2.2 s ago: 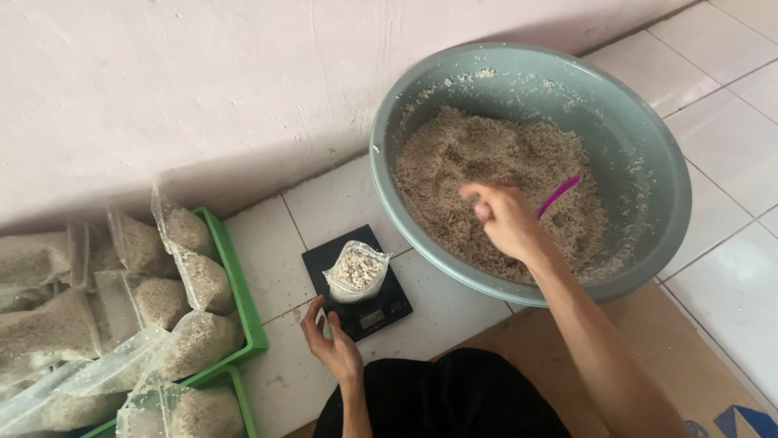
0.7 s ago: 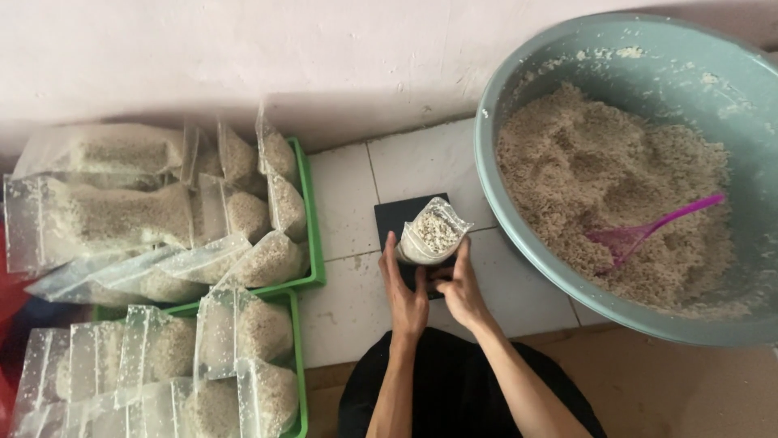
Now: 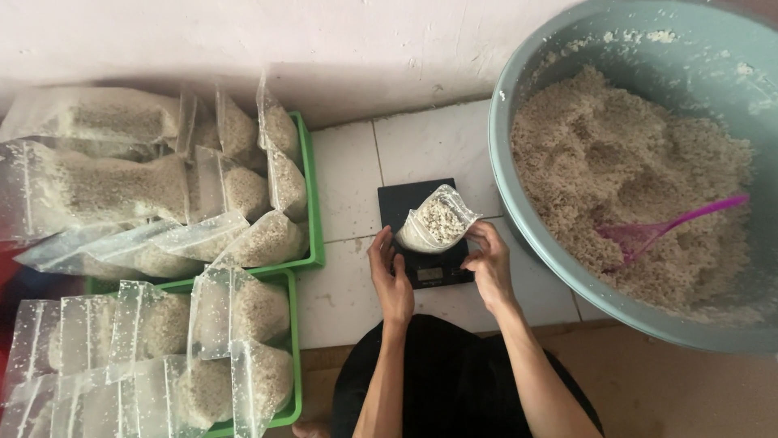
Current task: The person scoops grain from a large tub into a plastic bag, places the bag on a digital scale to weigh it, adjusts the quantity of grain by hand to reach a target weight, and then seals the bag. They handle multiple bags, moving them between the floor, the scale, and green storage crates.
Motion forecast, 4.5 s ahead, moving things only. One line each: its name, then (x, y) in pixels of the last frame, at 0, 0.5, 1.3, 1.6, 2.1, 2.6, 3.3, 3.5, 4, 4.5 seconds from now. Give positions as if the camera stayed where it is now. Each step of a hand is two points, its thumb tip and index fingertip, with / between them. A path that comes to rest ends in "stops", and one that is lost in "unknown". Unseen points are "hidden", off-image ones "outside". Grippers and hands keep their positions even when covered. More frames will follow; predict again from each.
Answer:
left hand: (397, 257)/(386, 228) (397, 256)/(390, 228) (426, 259)/(410, 222) (416, 249)/(410, 216) (398, 231)/(398, 233) (413, 221)/(411, 207) (411, 198)/(418, 195) (406, 186)/(415, 175) (414, 194)/(419, 187) (408, 197)/(412, 188)
right hand: (465, 267)/(465, 225) (468, 262)/(466, 225) (443, 275)/(455, 220) (457, 248)/(470, 213) (464, 222)/(463, 227) (452, 249)/(466, 214) (379, 267)/(452, 199) (404, 255)/(454, 196) (414, 269)/(451, 201) (431, 248)/(461, 193)

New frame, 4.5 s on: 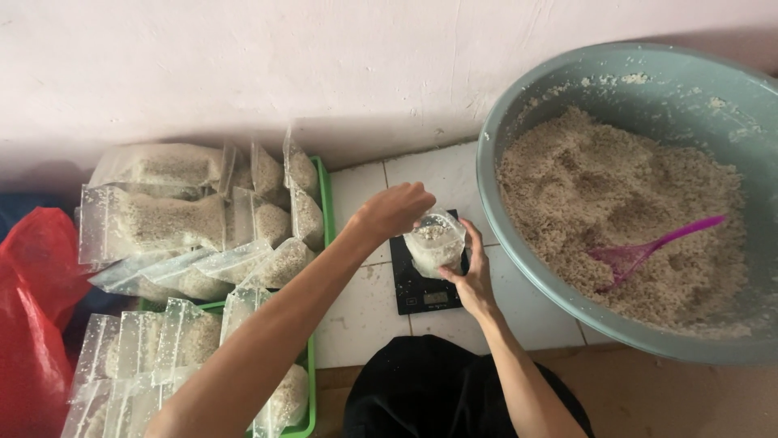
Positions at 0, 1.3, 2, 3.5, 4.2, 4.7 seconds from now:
clear zip bag filled with grain: (434, 245) (449, 247) (449, 247) (449, 247) (439, 266) (438, 269)
left hand: (415, 224)/(418, 216) (548, 214)/(529, 213) (660, 189)/(659, 140) (448, 272)/(408, 234) (427, 256)/(425, 247) (418, 248)/(417, 255)
right hand: (436, 269)/(462, 219) (557, 264)/(554, 258) outside/(696, 118) (466, 276)/(491, 231) (467, 253)/(455, 260) (463, 252)/(457, 258)

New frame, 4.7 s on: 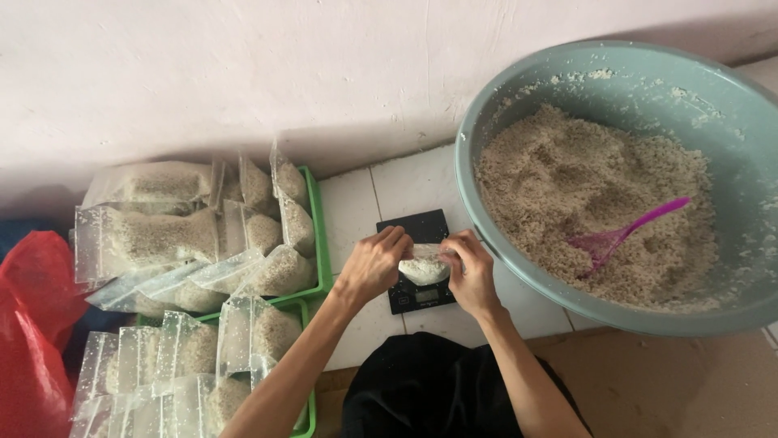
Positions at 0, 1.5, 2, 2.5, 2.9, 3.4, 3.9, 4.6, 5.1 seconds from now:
left hand: (404, 247)/(404, 253) (422, 257)/(417, 254) (428, 249)/(417, 251) (432, 251)/(424, 252) (429, 247)/(425, 250) (404, 252)/(404, 256) stops

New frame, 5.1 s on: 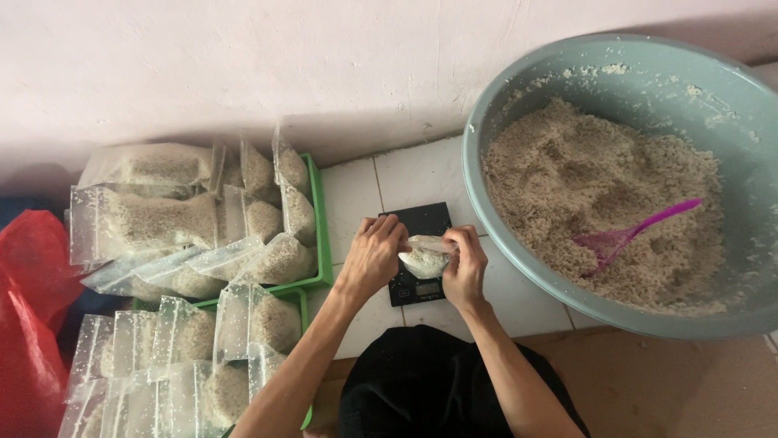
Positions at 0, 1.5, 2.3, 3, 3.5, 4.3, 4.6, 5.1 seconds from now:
clear zip bag filled with grain: (425, 258) (433, 263) (232, 166) (174, 196) (186, 202) (199, 217) stops
left hand: (411, 244)/(401, 245) (414, 245)/(425, 246) (165, 158)/(184, 158) (114, 189)/(108, 192) (140, 192)/(111, 191) (162, 217)/(105, 199) (166, 287)/(134, 271) outside
right hand: (457, 246)/(443, 247) (447, 245)/(436, 253) (441, 255)/(444, 245) (442, 247)/(439, 245) (443, 250)/(439, 246) (445, 247)/(440, 243) (422, 258)/(421, 254) (349, 349)/(344, 345)

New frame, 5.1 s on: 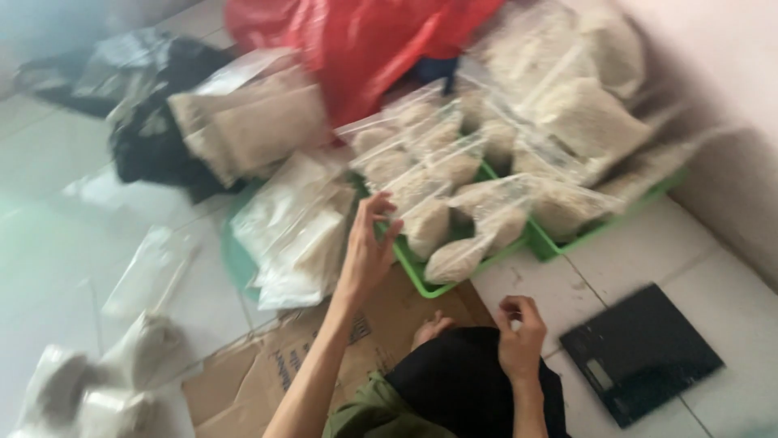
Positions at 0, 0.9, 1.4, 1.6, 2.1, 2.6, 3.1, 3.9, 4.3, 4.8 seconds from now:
large empty clear zip bag: (282, 195) (280, 197) (286, 192) (277, 175) (277, 180) (249, 134) (289, 183) (245, 195) (266, 171) (266, 171)
left hand: (398, 220)/(389, 195) (273, 230)/(235, 224) (256, 224)/(250, 216) (234, 203)/(235, 202) (212, 148)/(210, 151) (205, 164)/(206, 152) (341, 298)/(347, 260) (215, 208)/(200, 208) (308, 243)/(271, 198) (311, 250)/(274, 191)
right hand: (500, 311)/(502, 305) (504, 323)/(504, 322) (504, 323)/(503, 325) (507, 324)/(505, 325) (512, 318)/(510, 319) (506, 321)/(504, 319) stops

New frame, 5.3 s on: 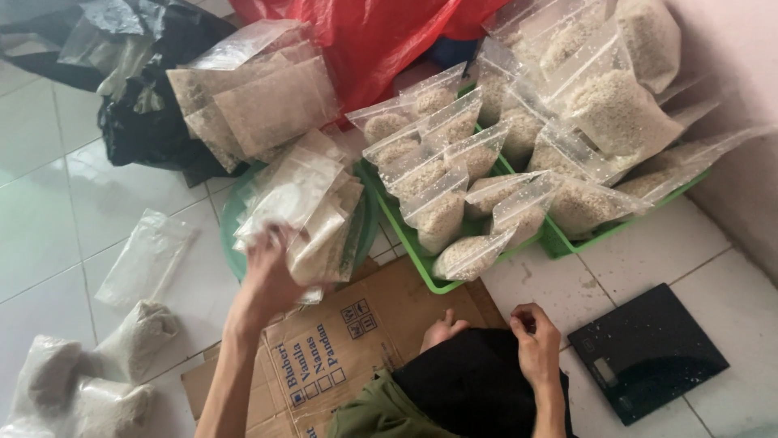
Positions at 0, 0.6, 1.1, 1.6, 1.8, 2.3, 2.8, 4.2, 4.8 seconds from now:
small empty clear zip bag: (289, 201) (333, 237) (696, 310) (662, 359) (691, 365) (642, 367) (643, 370) outside outside
left hand: (337, 289)/(305, 239) (287, 203)/(289, 204) (622, 255)/(677, 257) (613, 318)/(630, 320) (648, 354)/(650, 344) (641, 395)/(675, 388) (644, 414)/(668, 394) outside outside
right hand: (514, 321)/(511, 319) (519, 317)/(518, 316) (646, 364)/(699, 339) (674, 395)/(705, 389) (668, 387)/(739, 412) (677, 399)/(658, 388) (650, 386)/(641, 383) outside outside

